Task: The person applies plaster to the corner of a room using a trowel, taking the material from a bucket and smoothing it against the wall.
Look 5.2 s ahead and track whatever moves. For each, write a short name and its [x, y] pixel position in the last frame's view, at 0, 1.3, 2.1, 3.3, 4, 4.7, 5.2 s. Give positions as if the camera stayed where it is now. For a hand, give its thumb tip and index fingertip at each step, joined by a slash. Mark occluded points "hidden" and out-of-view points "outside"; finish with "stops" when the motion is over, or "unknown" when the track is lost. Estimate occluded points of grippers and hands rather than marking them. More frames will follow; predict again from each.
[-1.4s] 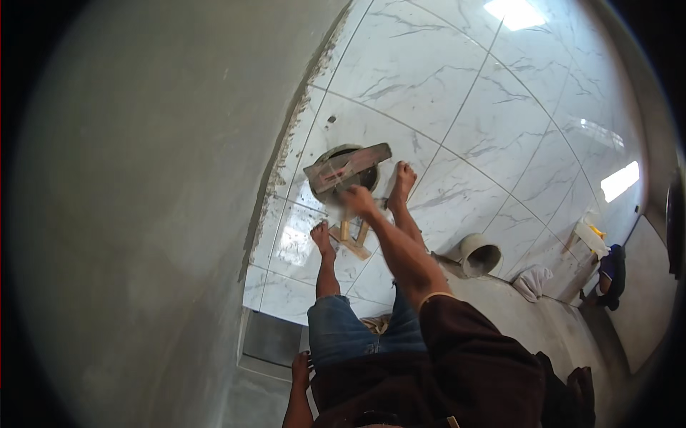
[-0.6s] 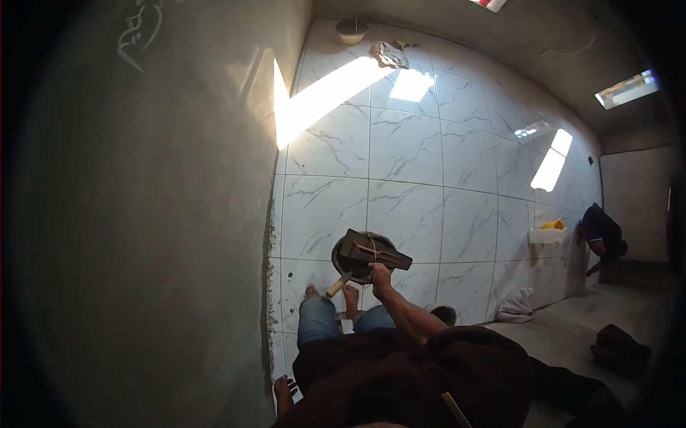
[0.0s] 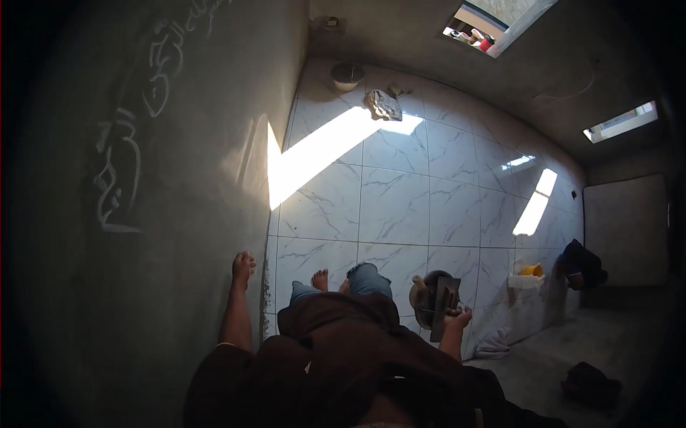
black bucket with wooden float and tools: [437, 303] [408, 102] [332, 93] stops
left hand: [248, 252]/[251, 255] [319, 93]/[321, 100] [386, 110]/[384, 111] [410, 108]/[412, 116] [385, 91]/[383, 93] [346, 70]/[339, 63] [339, 72]/[332, 64]
right hand: [467, 307]/[462, 309] [422, 103]/[422, 104] [331, 93]/[332, 94] [412, 92]/[413, 94] [377, 77]/[376, 79] [365, 68]/[360, 66] [370, 52]/[364, 52]

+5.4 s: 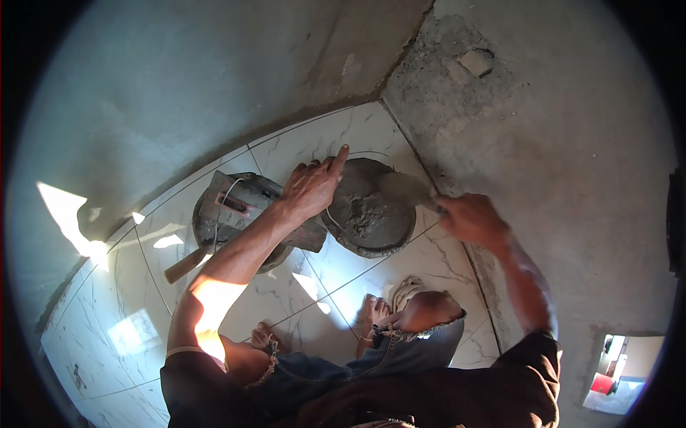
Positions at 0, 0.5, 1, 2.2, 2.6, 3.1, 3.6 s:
metal plastering trowel: [413, 193] [389, 225] [411, 189] [414, 214] [398, 228] [399, 232] [430, 206]
left hand: [335, 179]/[342, 149] [326, 182]/[342, 151] [320, 180]/[337, 148] [325, 180]/[341, 148] [324, 180]/[340, 149] [322, 183]/[337, 152] [316, 180]/[330, 149]
right hand: [446, 218]/[436, 201] [426, 241]/[415, 225] [447, 210]/[449, 201] [449, 229]/[449, 217] [419, 239]/[417, 240] [425, 249]/[411, 259] [444, 256]/[432, 253]

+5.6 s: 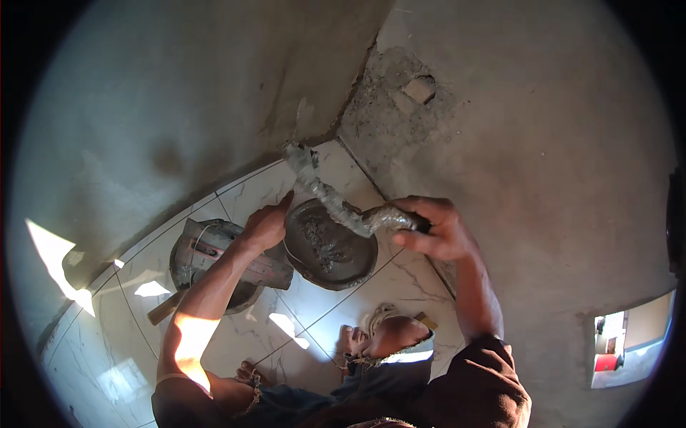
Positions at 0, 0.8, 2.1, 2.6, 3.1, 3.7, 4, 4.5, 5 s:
metal plastering trowel: [348, 214] [379, 234] [357, 244] [357, 232] [463, 110] [371, 243] [378, 257] [354, 264] [365, 222]
right hand: [399, 232]/[397, 202] [415, 254]/[410, 240] [397, 271]/[396, 253] [417, 260]/[413, 234] [478, 145]/[478, 139] [407, 261]/[405, 242] [419, 266]/[411, 251] [383, 279]/[379, 265] [406, 258]/[407, 236]

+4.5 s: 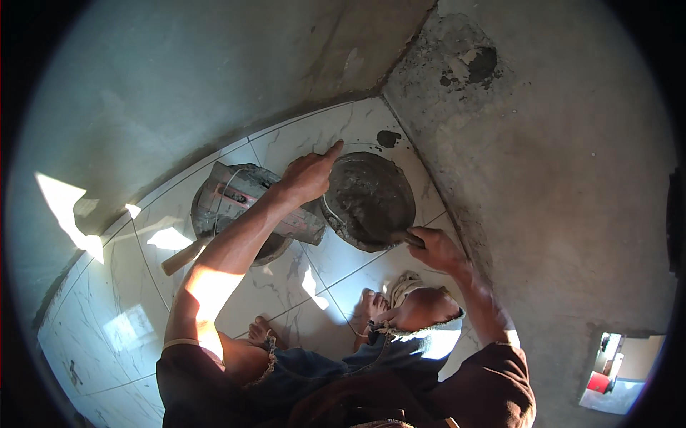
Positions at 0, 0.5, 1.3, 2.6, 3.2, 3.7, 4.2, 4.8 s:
metal plastering trowel: [386, 227] [408, 185] [431, 184] [397, 203] [533, 86] [414, 190] [390, 213] [392, 213]
right hand: [415, 247]/[412, 231] [445, 229]/[450, 206] [477, 214]/[476, 195] [448, 239]/[448, 213] [543, 128]/[542, 119] [449, 211]/[444, 201] [426, 230]/[420, 215] [451, 242]/[444, 215]

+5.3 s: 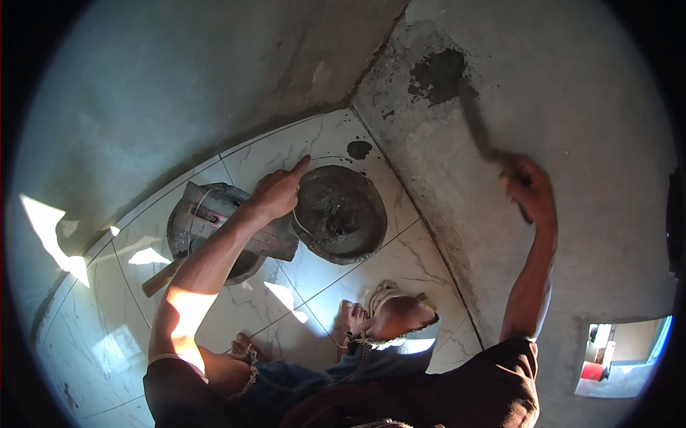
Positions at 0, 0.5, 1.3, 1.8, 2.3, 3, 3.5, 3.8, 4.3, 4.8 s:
metal plastering trowel: [480, 134] [389, 196] [365, 223] [418, 95] [375, 214] [372, 208] [383, 139] [494, 97] [373, 194] [362, 217]
right hand: [504, 180]/[501, 163] [417, 221]/[411, 211] [413, 253]/[409, 229] [439, 138]/[436, 129] [416, 231]/[413, 219] [411, 236]/[409, 218] [436, 172]/[425, 152] [508, 133]/[507, 127] [405, 214]/[400, 205] [402, 240]/[398, 225]

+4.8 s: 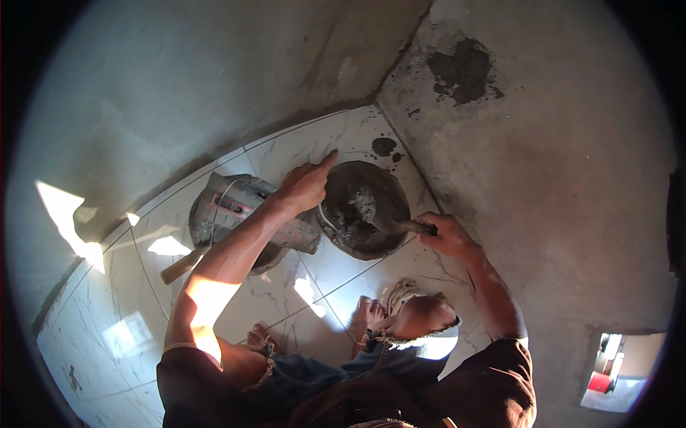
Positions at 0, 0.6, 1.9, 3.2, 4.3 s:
metal plastering trowel: [382, 214] [385, 199] [496, 85] [530, 63] [497, 54]
left hand: [317, 184]/[331, 151] [310, 184]/[323, 152] [323, 184]/[337, 151] [330, 188]/[346, 154] [333, 191]/[356, 157]
right hand: [420, 239]/[417, 223] [443, 235]/[438, 202] [522, 120]/[518, 117] [546, 102]/[541, 95] [526, 92]/[518, 81]

